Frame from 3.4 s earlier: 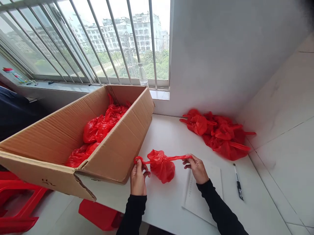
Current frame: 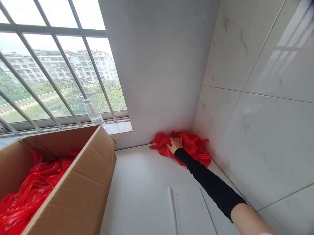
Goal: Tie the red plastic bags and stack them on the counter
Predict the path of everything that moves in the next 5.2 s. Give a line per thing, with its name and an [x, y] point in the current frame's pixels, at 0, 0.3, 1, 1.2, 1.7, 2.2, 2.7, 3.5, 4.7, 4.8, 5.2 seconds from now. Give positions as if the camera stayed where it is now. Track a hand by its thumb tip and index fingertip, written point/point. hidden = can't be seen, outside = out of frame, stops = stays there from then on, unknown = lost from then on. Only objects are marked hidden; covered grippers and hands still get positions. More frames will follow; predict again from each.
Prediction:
red plastic bag: [165, 144] [161, 155] [142, 227] [140, 234] [142, 229] [144, 226] [137, 231] [137, 228] outside outside outside
right hand: [169, 143]/[169, 138] [166, 151]/[164, 150] unknown

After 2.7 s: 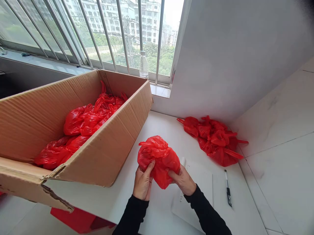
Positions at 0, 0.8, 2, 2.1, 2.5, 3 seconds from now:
red plastic bag: [158, 160] [158, 159] [164, 175] [164, 174] [165, 176] [166, 179]
left hand: [156, 162]/[153, 153] [163, 171]/[158, 158] [142, 156]/[143, 160] [142, 155]/[143, 158] [145, 156]/[141, 153] [154, 160]/[158, 159]
right hand: [169, 168]/[164, 161] [169, 166]/[167, 158] [183, 184]/[177, 176] [184, 182]/[178, 176] [200, 177]/[197, 179] [193, 167]/[185, 165]

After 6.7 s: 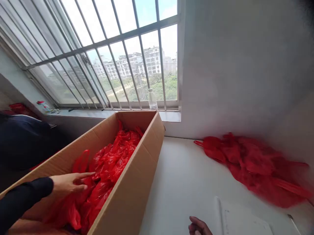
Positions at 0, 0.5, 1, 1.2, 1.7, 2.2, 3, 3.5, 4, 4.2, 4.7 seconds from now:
red plastic bag: [213, 148] [213, 148] [199, 159] [186, 203] [193, 228] outside [199, 232] [201, 232] [192, 223] [192, 220] [193, 217]

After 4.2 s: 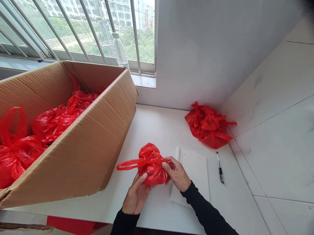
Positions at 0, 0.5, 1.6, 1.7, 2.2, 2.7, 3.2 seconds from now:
left hand: [147, 171]/[149, 162] [146, 169]/[145, 160] [153, 165]/[153, 157] [153, 165]/[153, 156] [155, 174]/[149, 157] [138, 159]/[142, 154] [134, 161]/[139, 154]
right hand: [163, 163]/[161, 163] [166, 161]/[164, 161] [164, 165]/[164, 160] [165, 168]/[165, 164] [167, 162]/[166, 156] [175, 152]/[168, 148] [178, 150]/[169, 152]

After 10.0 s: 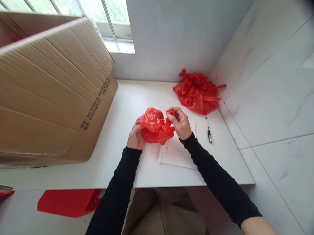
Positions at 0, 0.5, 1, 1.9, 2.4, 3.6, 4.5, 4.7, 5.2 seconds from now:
red plastic bag: [156, 127] [154, 124] [153, 127] [151, 132] [150, 130] [156, 126] [154, 128] [152, 129] [155, 121]
left hand: [145, 123]/[145, 117] [146, 124]/[143, 112] [143, 122]/[147, 115] [144, 123]/[143, 115] [141, 121]/[140, 117] [151, 128]/[148, 117] [149, 127]/[150, 125] [148, 126]/[147, 129] [154, 130]/[156, 124]
right hand: [168, 114]/[167, 113] [160, 119]/[158, 120] [159, 120]/[158, 116] [156, 124]/[157, 130] [158, 125]/[156, 123] [160, 119]/[161, 112] [161, 117]/[159, 117] [161, 116]/[158, 117] [167, 113]/[163, 110]

